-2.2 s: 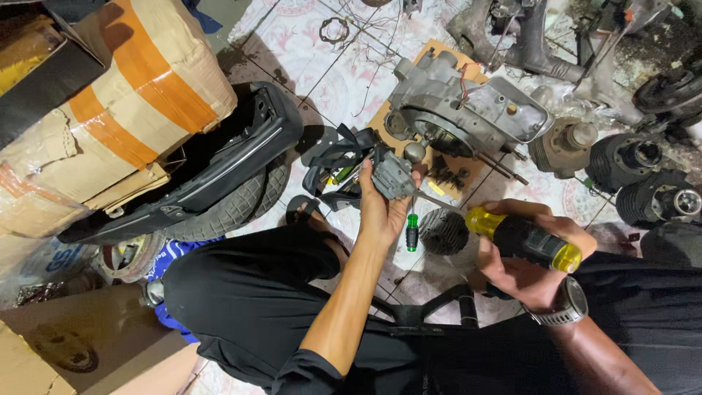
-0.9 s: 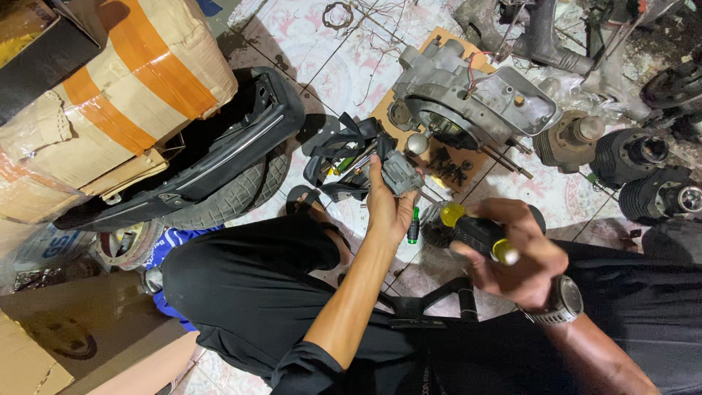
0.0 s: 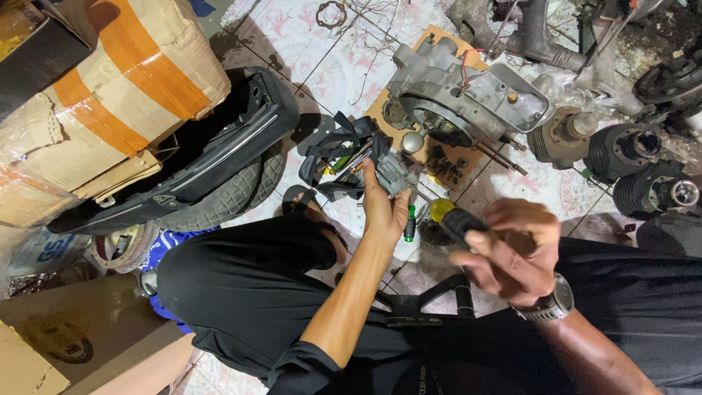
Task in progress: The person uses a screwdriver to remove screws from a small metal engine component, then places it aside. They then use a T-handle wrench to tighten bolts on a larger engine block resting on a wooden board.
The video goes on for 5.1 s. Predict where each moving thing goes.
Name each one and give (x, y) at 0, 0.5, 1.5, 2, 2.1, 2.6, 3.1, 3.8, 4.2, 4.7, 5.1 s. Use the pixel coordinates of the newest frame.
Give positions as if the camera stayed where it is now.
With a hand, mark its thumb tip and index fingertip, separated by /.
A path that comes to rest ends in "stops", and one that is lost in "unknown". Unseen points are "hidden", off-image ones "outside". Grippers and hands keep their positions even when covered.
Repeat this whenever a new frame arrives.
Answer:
left hand: (368, 165)/(386, 170) (371, 165)/(389, 168) (373, 166)/(389, 171) (373, 158)/(389, 173) (375, 165)/(391, 172) (372, 167)/(391, 171) (376, 166)/(393, 173) (375, 161)/(386, 183) (376, 168)/(396, 177) (376, 163)/(401, 178) (377, 169)/(406, 175)
right hand: (469, 254)/(476, 240) (475, 255)/(482, 231) (476, 256)/(484, 238) (477, 253)/(477, 240) (475, 251)/(476, 242) (472, 250)/(475, 228) (477, 249)/(483, 233) (485, 250)/(487, 225) (468, 260)/(469, 244) (480, 257)/(490, 242) (476, 266)/(479, 254)

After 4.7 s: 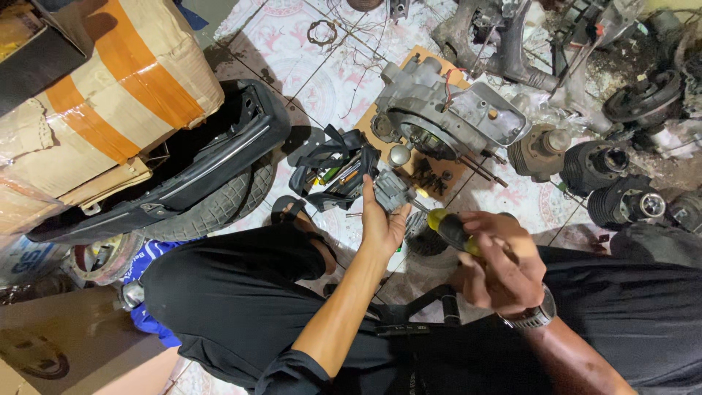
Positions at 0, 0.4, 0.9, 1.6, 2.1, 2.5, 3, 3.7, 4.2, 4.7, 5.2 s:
left hand: (365, 172)/(390, 187) (367, 178)/(394, 185) (369, 179)/(399, 183) (410, 193)/(393, 185) (407, 191)/(389, 189) (404, 187)/(387, 187) (406, 191)/(387, 189) (401, 185)/(387, 186) (404, 189)/(385, 188) stops
right hand: (464, 260)/(474, 244) (461, 267)/(464, 255) (473, 258)/(473, 249) (449, 271)/(468, 250) (470, 256)/(502, 234) (469, 253)/(499, 226) (469, 233)/(496, 229) (466, 255)/(486, 240) (469, 253)/(494, 230) (458, 247)/(484, 233) (455, 256)/(475, 245)

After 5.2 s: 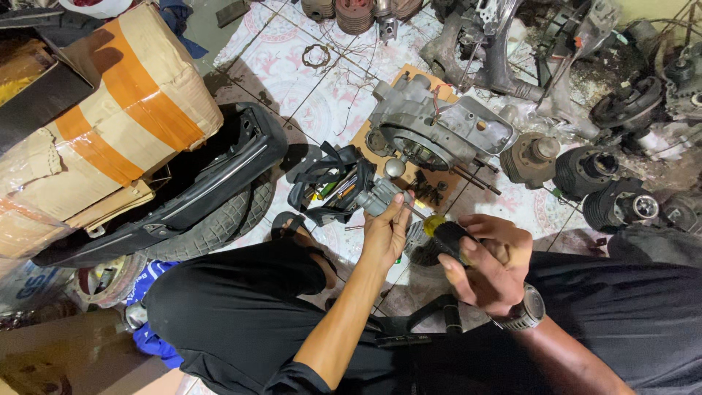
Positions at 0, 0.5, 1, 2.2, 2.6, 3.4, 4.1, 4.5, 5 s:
small grey metal carburetor: (378, 197) (379, 197) (380, 197) (393, 193) (391, 194) (397, 195) (393, 196) (384, 192) (373, 187)
yellow and black screwdriver: (448, 235) (445, 232) (450, 232) (437, 203) hidden hidden hidden (459, 209) (468, 199)
left hand: (401, 202)/(384, 202) (401, 203)/(383, 204) (402, 203)/(390, 201) (373, 187)/(393, 187) (376, 190)/(390, 194) (381, 188)/(372, 192) (374, 192)/(372, 198) (362, 191)/(375, 189) (349, 185)/(368, 179)
right hand: (445, 260)/(462, 248) (443, 257)/(458, 241) (453, 257)/(463, 235) (415, 216)/(417, 213) (419, 217)/(421, 219) (416, 215)/(425, 217) (416, 218)/(420, 211) (438, 208)/(440, 196) (443, 187)/(448, 180)

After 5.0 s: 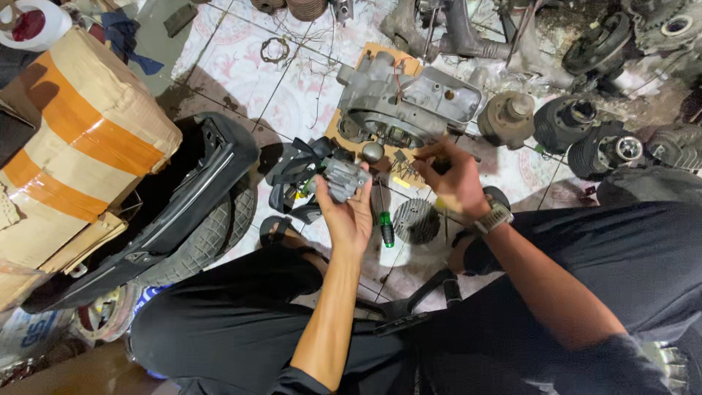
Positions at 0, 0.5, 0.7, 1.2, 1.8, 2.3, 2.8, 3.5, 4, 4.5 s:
small grey metal carburetor: (344, 179) (333, 180) (332, 181) (333, 183) (336, 184) (348, 182) (350, 184) (359, 190) (360, 194) (365, 190)
yellow and black screwdriver: (441, 176) (445, 204) (450, 206) (446, 208) (442, 208) (439, 178) (439, 182) (419, 205) (423, 220) (406, 225)
left hand: (319, 182)/(339, 171) (308, 182)/(328, 173) (307, 183)/(326, 175) (307, 186)/(329, 178) (308, 186)/(332, 177) (314, 185)/(342, 171) (313, 188)/(333, 168) (339, 204)/(343, 161) (344, 210)/(341, 161) (368, 213)/(345, 165)
right hand: (415, 167)/(418, 159) (417, 176)/(420, 170) (427, 176)/(429, 173) (422, 182)/(425, 183) (426, 181)/(428, 187) (418, 176)/(418, 148) (426, 170)/(425, 138) (394, 216)/(385, 185) (399, 226)/(390, 208) (385, 219)/(388, 220)

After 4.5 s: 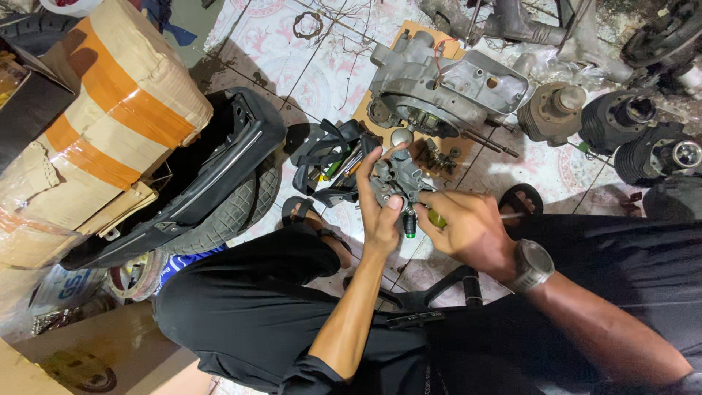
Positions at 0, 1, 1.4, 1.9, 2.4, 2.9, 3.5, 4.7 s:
yellow and black screwdriver: (438, 218) (471, 202) (455, 209) (452, 208) (451, 211) (492, 187) (441, 225) (441, 215)
left hand: (400, 203)/(379, 151) (370, 197)/(365, 146) (375, 203)/(370, 149) (360, 195)/(389, 159) (364, 186)/(391, 157) (355, 178)/(375, 155) (358, 179)/(379, 163) (367, 181)/(374, 171)
right hand: (416, 211)/(419, 212) (443, 187)/(435, 185) (422, 215)/(422, 180) (416, 216)/(416, 182) (415, 215)/(417, 184) (463, 177)/(458, 178) (411, 222)/(397, 210) (411, 207)/(408, 201)

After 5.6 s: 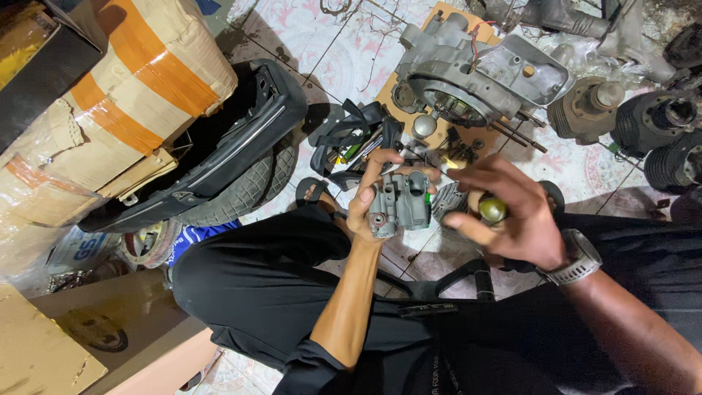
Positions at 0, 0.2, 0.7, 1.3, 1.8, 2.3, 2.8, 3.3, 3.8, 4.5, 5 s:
small grey metal carburetor: (398, 203) (402, 205) (412, 206) (402, 184) (405, 179) stops
yellow and black screwdriver: (491, 210) (481, 214) (475, 214) (545, 177) (542, 216) (491, 218) (473, 233) (476, 253) (472, 240) (479, 256) (465, 256)
left hand: (369, 200)/(400, 165) (366, 199)/(399, 159) (373, 194)/(408, 157) (372, 167)/(396, 152) (375, 165)/(397, 153) (379, 167)/(398, 153) (376, 168)/(397, 152) (369, 163)/(394, 150) stops
right hand: (451, 220)/(454, 185) (435, 234)/(448, 173) (435, 231)/(440, 179) (530, 199)/(580, 104) (496, 232)/(575, 214) (456, 230)/(481, 201) (437, 231)/(467, 211) (460, 251)/(451, 218) (433, 235)/(447, 219) (453, 241)/(458, 230) (445, 246)/(448, 237)

